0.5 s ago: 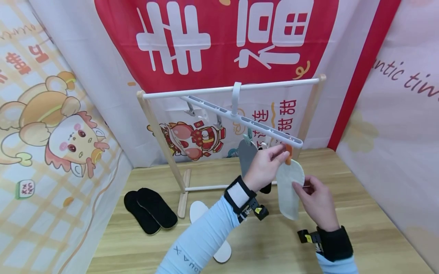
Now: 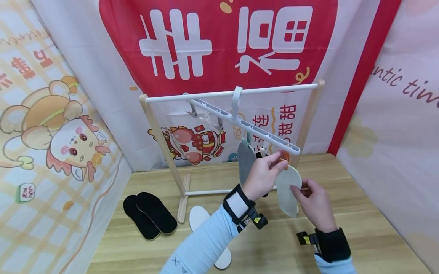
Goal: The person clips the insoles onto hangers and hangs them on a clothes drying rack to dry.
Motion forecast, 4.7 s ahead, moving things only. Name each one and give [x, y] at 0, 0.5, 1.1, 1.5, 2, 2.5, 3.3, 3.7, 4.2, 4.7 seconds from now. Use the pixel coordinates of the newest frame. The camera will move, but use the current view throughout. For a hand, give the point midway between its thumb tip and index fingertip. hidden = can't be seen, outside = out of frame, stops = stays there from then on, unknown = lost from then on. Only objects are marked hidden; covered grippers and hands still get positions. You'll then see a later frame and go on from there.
pale cream insole: [287, 190] [282, 190] [266, 177] stops
white insole: [201, 219] [201, 219] [201, 219] [201, 219] [201, 219] [201, 219] [192, 224] [198, 227] [196, 222] [182, 197]
left hand: [282, 156] [276, 158] [271, 163] [251, 178] [208, 204] [183, 223] [192, 218] [199, 217] [202, 211] [194, 190]
right hand: [290, 183] [288, 184] [292, 189] [296, 198] [285, 211] [260, 222] [242, 223] [242, 223] [245, 218] [233, 177]

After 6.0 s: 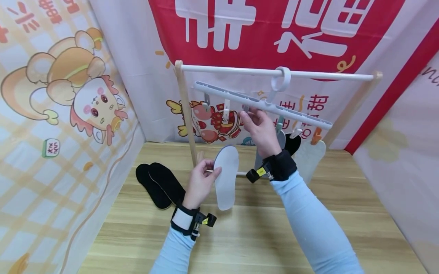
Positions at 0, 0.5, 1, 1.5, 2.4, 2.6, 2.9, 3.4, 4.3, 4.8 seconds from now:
white insole: [226, 177] [236, 169] [242, 169] [246, 167] [251, 162] [251, 160] [252, 156] [254, 152] [259, 137] [259, 137]
left hand: [216, 165] [225, 157] [230, 155] [233, 152] [237, 147] [236, 145] [237, 144] [236, 142] [229, 144] [221, 156]
right hand: [240, 110] [243, 113] [246, 116] [247, 116] [248, 117] [249, 116] [249, 118] [259, 124] [274, 147] [279, 162]

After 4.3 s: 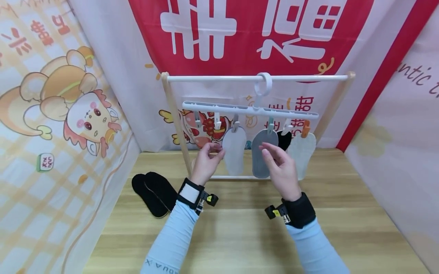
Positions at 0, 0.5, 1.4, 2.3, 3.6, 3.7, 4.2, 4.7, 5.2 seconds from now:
black insole: [163, 191] [163, 191] [163, 191] [163, 191] [166, 192] [167, 192] [167, 187] [180, 186] [193, 186]
left hand: [219, 148] [212, 160] [184, 207] [159, 199] [150, 183] [151, 183] [152, 175] [166, 175] [181, 174]
right hand: [260, 148] [267, 163] [274, 199] [268, 213] [268, 216] [268, 217] [266, 216] [263, 213] [256, 192]

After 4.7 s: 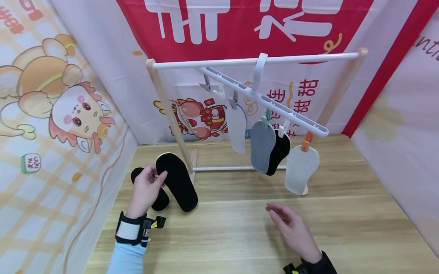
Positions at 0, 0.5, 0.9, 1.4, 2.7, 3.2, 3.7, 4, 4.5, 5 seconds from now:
black insole: [178, 181] [190, 181] [195, 176] [199, 175] [201, 175] [204, 175] [206, 175] [206, 176] [208, 175] [217, 170]
gray plastic clip hanger: [255, 94] [255, 94] [255, 94] [255, 94] [254, 97] [251, 98] [243, 105] [237, 107] [244, 103] [254, 102]
left hand: [163, 171] [177, 170] [182, 164] [186, 162] [189, 162] [191, 162] [193, 162] [193, 163] [196, 162] [205, 157]
right hand: [265, 207] [256, 186] [240, 159] [215, 121] [209, 88] [204, 99] [204, 117] [198, 123] [205, 121] [214, 118]

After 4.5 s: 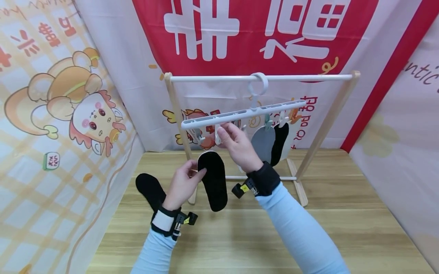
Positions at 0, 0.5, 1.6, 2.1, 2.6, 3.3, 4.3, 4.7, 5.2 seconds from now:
black insole: [213, 180] [222, 175] [232, 170] [233, 169] [233, 168] [233, 162] [225, 156] stops
gray plastic clip hanger: [250, 113] [259, 113] [259, 112] [261, 113] [263, 114] [261, 111] stops
left hand: [202, 167] [211, 162] [221, 154] [222, 153] [222, 152] [222, 152] [200, 164] [177, 181] [157, 201]
right hand: [213, 128] [221, 126] [224, 125] [225, 126] [224, 127] [239, 132] [281, 180] [294, 193] [295, 201]

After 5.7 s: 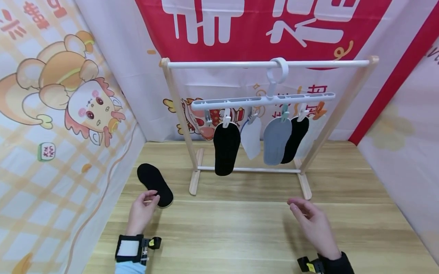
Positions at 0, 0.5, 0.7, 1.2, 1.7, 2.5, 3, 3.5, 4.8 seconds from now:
black insole: [155, 183] [155, 183] [155, 183] [160, 184] [161, 182] [163, 181] [169, 197] [180, 200] [180, 199]
left hand: [155, 193] [145, 179] [143, 176] [143, 178] [145, 180] [149, 169] [169, 177] [183, 180] [188, 172]
right hand: [286, 202] [281, 205] [281, 206] [283, 206] [284, 206] [277, 203] [267, 195] [250, 181] [212, 130]

